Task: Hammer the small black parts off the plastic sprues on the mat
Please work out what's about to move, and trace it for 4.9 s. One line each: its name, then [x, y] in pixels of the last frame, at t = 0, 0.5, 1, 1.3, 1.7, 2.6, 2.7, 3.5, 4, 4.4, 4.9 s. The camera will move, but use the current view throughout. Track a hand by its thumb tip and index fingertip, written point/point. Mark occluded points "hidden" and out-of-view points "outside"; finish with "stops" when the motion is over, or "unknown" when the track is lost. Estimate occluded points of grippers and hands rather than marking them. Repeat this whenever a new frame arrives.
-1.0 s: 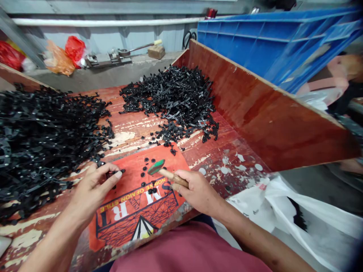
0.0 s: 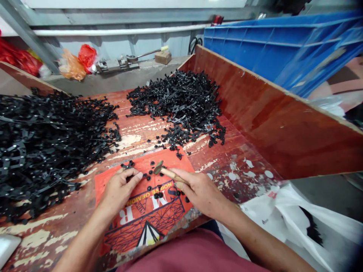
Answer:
wooden-handled hammer with green head: [177, 178] [171, 180] [170, 174] [169, 173] [163, 181] [204, 230] [199, 231] [133, 195] [186, 189] [190, 194] [177, 187]
black plastic sprue strip: [128, 168] [131, 171] [130, 172] [130, 171] [129, 170] hidden hidden [68, 207] [108, 180] [122, 177] [121, 177]
right hand: [178, 182]/[166, 169] [176, 184]/[162, 170] [171, 184]/[160, 166] [170, 183]/[159, 164] [169, 185]/[158, 169] [207, 228]/[200, 225] [202, 228]/[194, 223] [141, 189]/[138, 189] [182, 189]/[179, 194] [187, 198]/[187, 202] [179, 190]/[165, 177]

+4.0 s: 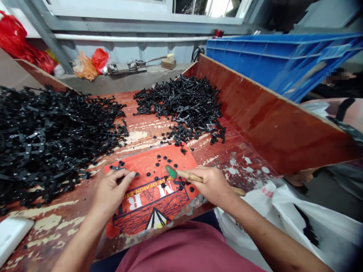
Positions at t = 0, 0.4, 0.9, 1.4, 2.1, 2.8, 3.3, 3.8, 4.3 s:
wooden-handled hammer with green head: [192, 177] [196, 182] [185, 173] [171, 173] [175, 169] [167, 167] [165, 173] [170, 160] [190, 164]
black plastic sprue strip: [120, 168] [131, 167] [131, 166] [131, 167] [131, 168] [131, 168] [130, 168] [130, 167] [134, 160]
left hand: [134, 173]/[135, 176] [144, 171]/[144, 175] [143, 168]/[142, 174] [143, 171]/[143, 175] [143, 170]/[143, 176] [141, 170]/[142, 173] [140, 169]/[141, 172] [140, 170]/[141, 173] [145, 163]/[146, 169]
right hand: [188, 177]/[185, 182] [192, 186]/[192, 190] [187, 177]/[174, 164] [174, 179]/[162, 165] [177, 173]/[165, 159] [168, 173]/[157, 160] [168, 175]/[158, 162] [170, 168]/[160, 153] [188, 169]/[179, 156]

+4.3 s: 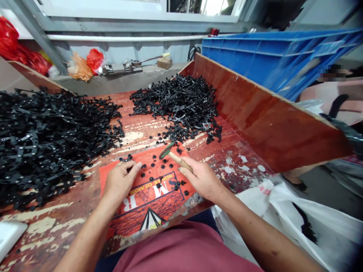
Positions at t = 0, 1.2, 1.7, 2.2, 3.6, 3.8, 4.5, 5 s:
wooden-handled hammer with green head: [183, 164] [170, 163] [169, 166] [201, 164] [218, 160] stops
black plastic sprue strip: [128, 161] [138, 157] [139, 156] hidden hidden hidden hidden hidden
left hand: [140, 164]/[141, 170] [147, 160]/[147, 164] [147, 160]/[149, 163] unknown
right hand: [182, 169]/[173, 156] [173, 169]/[163, 152] [171, 168]/[163, 155] [202, 168]/[196, 159] [204, 163]/[199, 157] [180, 187]/[179, 188] [185, 177]/[182, 178] [166, 181]/[168, 184]

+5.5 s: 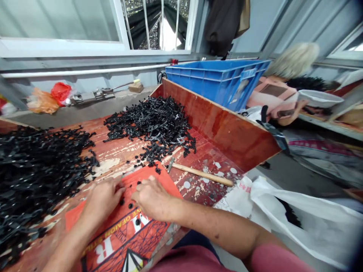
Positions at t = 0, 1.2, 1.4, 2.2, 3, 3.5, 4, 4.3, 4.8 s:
wooden-handled hammer with green head: [196, 172] [196, 172] [196, 172] [196, 172] [196, 172] [195, 171] [188, 180] [153, 204] [149, 205]
black plastic sprue strip: hidden hidden hidden [154, 208] [135, 238] [63, 266] [52, 265] outside [34, 261]
left hand: [125, 183]/[126, 188] [161, 173]/[156, 161] [164, 159]/[159, 150] [148, 200]/[150, 202] [136, 252]/[144, 238] [66, 263]/[72, 256] [55, 258]/[64, 243] [60, 256]/[67, 257] [50, 251]/[55, 257]
right hand: [139, 198]/[139, 199] [170, 145]/[172, 143] [172, 145]/[175, 145] [163, 192]/[161, 182] [151, 246]/[145, 259] [194, 172]/[197, 170] [185, 187]/[185, 182] [148, 211]/[151, 212] [148, 211]/[143, 208]

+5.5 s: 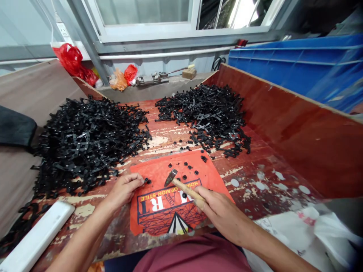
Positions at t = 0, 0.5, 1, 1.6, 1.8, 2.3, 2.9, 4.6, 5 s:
wooden-handled hammer with green head: [194, 195] [193, 194] [174, 177] [166, 184] [169, 171] [180, 176] [164, 184] [174, 193] [177, 189]
black plastic sprue strip: [140, 182] [140, 181] [140, 182] [139, 182] [140, 182] [140, 182] [139, 185] [139, 200] [140, 200]
left hand: [149, 179]/[142, 187] [147, 183]/[143, 188] [146, 183]/[142, 187] [146, 182]/[141, 187] [147, 182]/[142, 187] [146, 181]/[141, 185] [145, 182]/[139, 187] [147, 195]/[140, 196] [145, 194]/[140, 197]
right hand: [196, 197]/[194, 205] [193, 194]/[188, 197] [177, 181]/[163, 168] [171, 188]/[157, 172] [173, 178]/[162, 157] [184, 181]/[171, 164] [169, 188]/[156, 172] [183, 201]/[165, 182] unknown

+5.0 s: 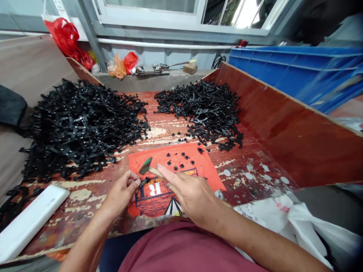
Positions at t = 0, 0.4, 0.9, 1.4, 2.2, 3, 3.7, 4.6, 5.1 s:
wooden-handled hammer with green head: [177, 171] [179, 169] [170, 181] [170, 179] [188, 176] [185, 193] [190, 186] [213, 182] [211, 183]
black plastic sprue strip: [139, 184] [133, 192] [151, 200] [154, 198] [158, 197] [163, 206] [173, 186] [162, 167] [161, 167]
left hand: [145, 179]/[139, 182] [142, 180]/[142, 181] [155, 189]/[153, 189] [160, 187]/[156, 188] [159, 192]/[160, 190] [175, 213]/[166, 184] [178, 176]/[171, 174] [167, 158]/[163, 164] [166, 157]/[162, 165]

